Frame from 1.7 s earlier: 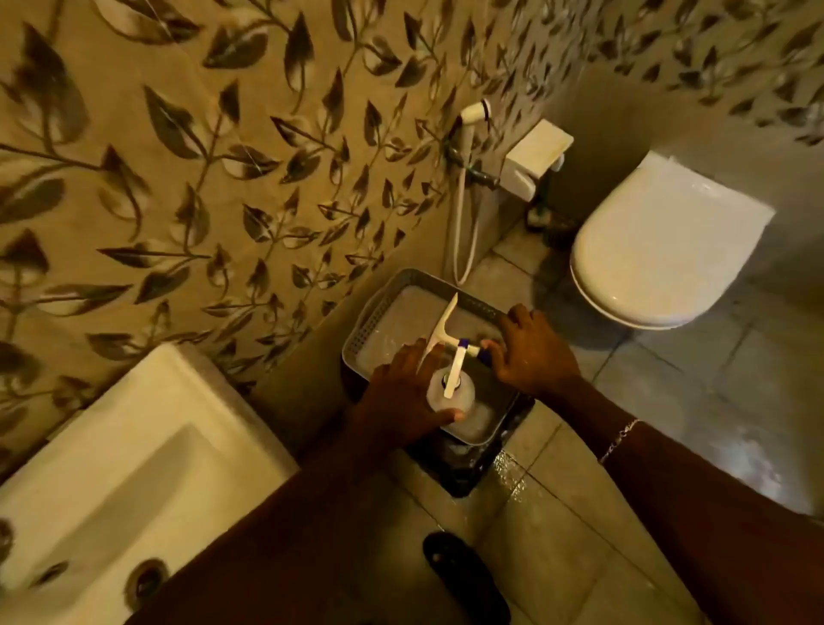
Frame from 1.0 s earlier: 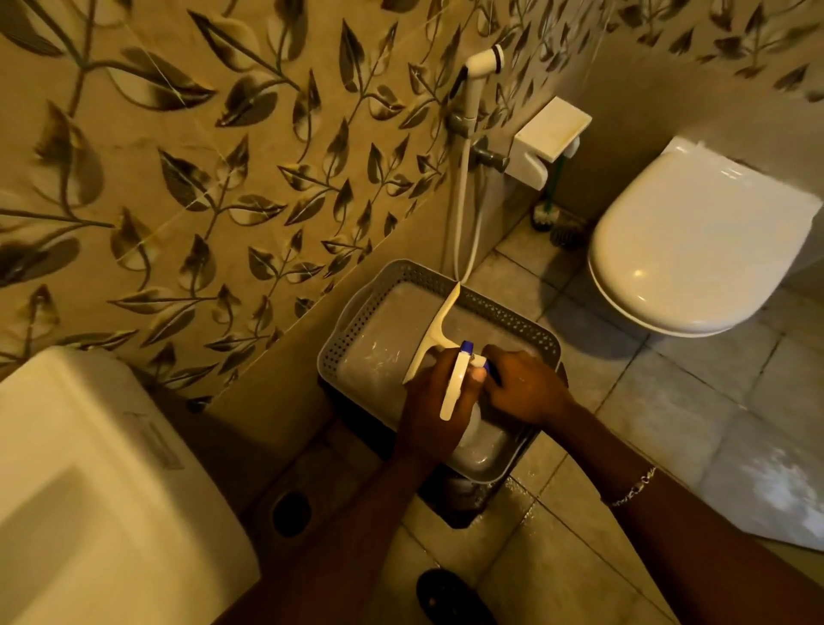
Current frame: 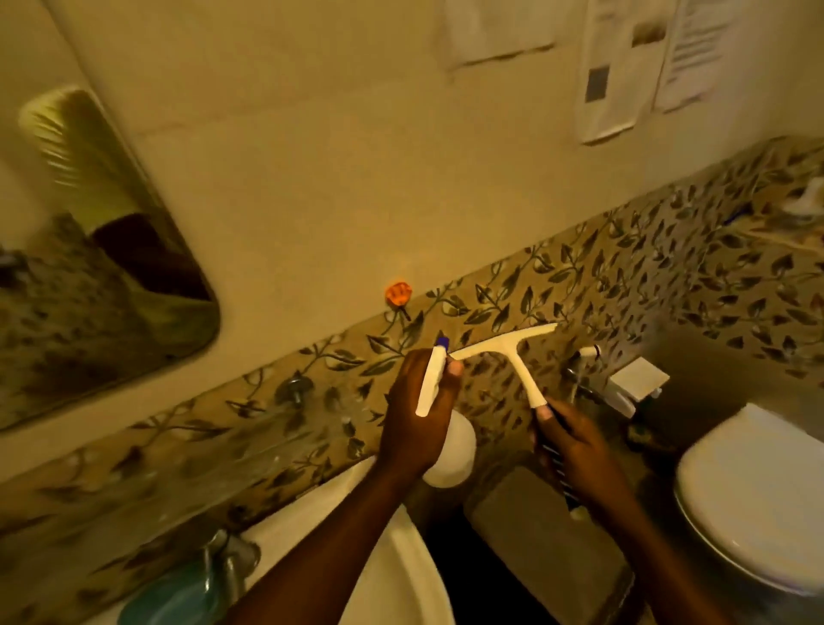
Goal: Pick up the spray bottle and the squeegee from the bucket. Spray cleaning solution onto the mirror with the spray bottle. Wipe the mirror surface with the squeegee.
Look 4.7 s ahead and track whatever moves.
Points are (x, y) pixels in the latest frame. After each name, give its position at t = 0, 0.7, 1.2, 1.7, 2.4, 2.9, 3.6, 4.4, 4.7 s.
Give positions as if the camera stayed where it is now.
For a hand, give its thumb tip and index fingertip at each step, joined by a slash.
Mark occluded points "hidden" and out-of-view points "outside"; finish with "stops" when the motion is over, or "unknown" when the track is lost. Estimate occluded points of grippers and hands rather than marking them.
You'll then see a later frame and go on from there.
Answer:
white spray bottle with blue nozzle: (445, 432) outside outside outside outside outside (6, 587) outside outside
white squeegee with blue handle: (529, 383) (124, 250) outside outside (122, 288) (83, 338) (137, 306) hidden outside
left hand: (455, 363)/(455, 366) outside outside outside outside outside (3, 424)/(29, 452) outside outside
right hand: (536, 408)/(520, 421) (142, 296)/(100, 303) outside (4, 309)/outside (136, 333)/(107, 341) (94, 381)/(70, 386) (152, 357)/(125, 342) unknown

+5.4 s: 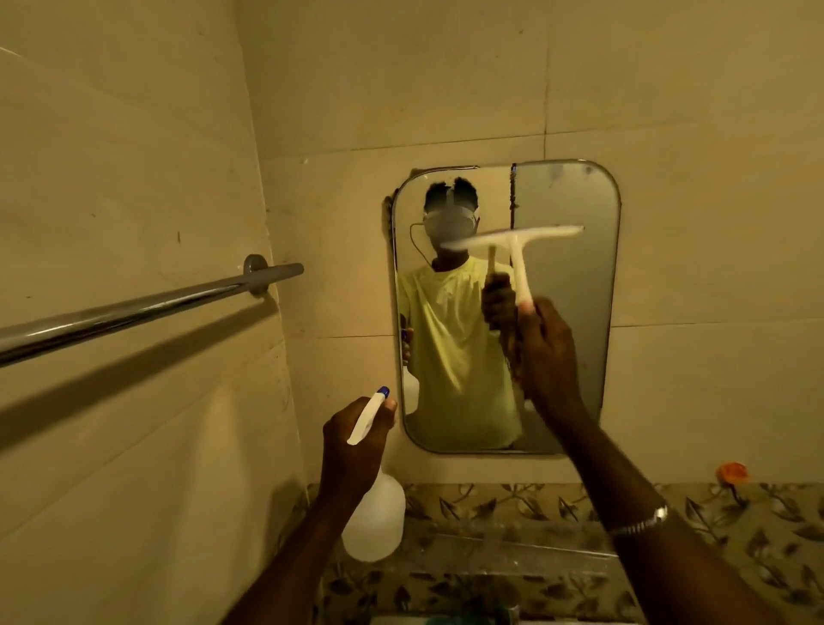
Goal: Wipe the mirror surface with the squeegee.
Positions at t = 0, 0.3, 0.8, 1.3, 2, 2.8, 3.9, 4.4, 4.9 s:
white spray bottle with blue nozzle: (376, 495) (387, 493) (387, 484) (402, 466) (436, 462) (467, 378) (487, 476) (516, 528) (464, 545)
white squeegee with blue handle: (521, 283) (500, 217) (508, 462) (544, 332) (580, 366) (578, 520) (575, 561) (597, 571) (593, 581)
left hand: (388, 398)/(391, 411) (402, 401)/(402, 413) (402, 400)/(404, 409) (413, 377)/(414, 380) (448, 378)/(449, 382) (489, 282)/(480, 282) (522, 388)/(515, 405) (554, 434)/(540, 450) (470, 445)/(467, 460)
right hand: (524, 306)/(505, 312) (506, 226)/(494, 235) (507, 487)/(495, 495) (550, 353)/(533, 361) (585, 384)/(569, 401) (580, 543)/(561, 562) (579, 579)/(560, 598) (606, 588)/(583, 614) (604, 601)/outside

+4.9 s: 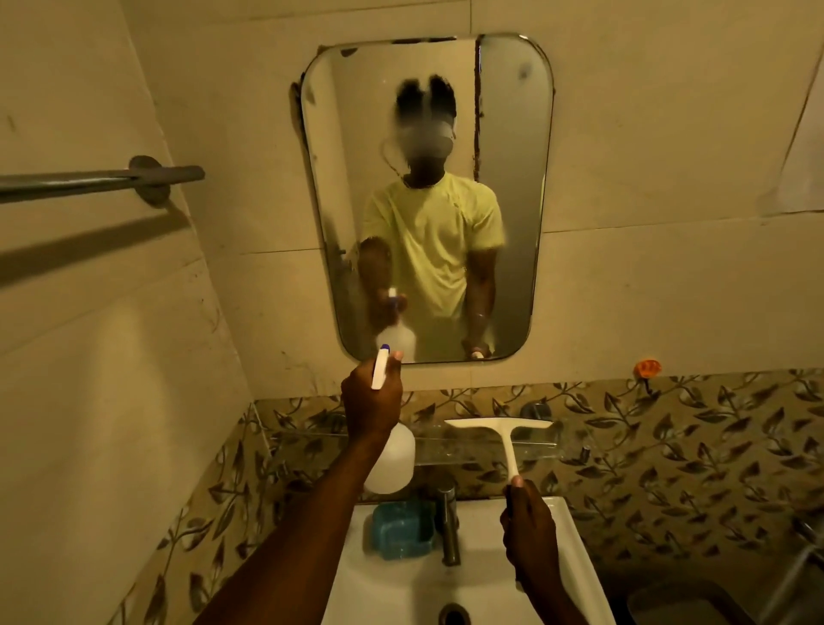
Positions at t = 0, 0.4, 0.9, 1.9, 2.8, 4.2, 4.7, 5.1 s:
white spray bottle with blue nozzle: (390, 441) (358, 422) (323, 378) (331, 357) (296, 359) (281, 357) (386, 385) (474, 409)
white squeegee with blue handle: (511, 464) (505, 439) (529, 135) (503, 418) (397, 180) (362, 230) (475, 312) (571, 383)
left hand: (398, 353)/(397, 368) (351, 335)/(353, 353) (314, 289)/(322, 301) (327, 267)/(331, 273) (291, 269)/(300, 280) (272, 271)/(284, 284) unknown
right hand: (518, 479)/(499, 503) (505, 458)/(488, 475) (530, 149)/(509, 160) (502, 432)/(489, 444) (402, 200)/(393, 205) (358, 253)/(347, 260) unknown

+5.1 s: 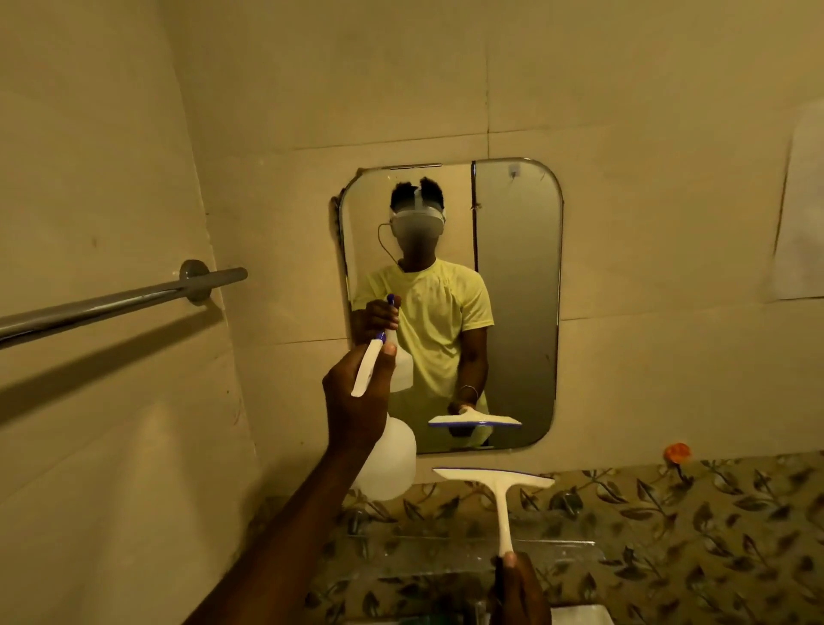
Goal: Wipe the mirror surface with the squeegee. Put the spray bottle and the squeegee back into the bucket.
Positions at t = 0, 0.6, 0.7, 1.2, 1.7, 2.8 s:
white spray bottle with blue nozzle: (518, 511) (669, 552) (725, 582) outside outside outside
white squeegee with blue handle: (613, 478) (802, 610) outside outside outside outside

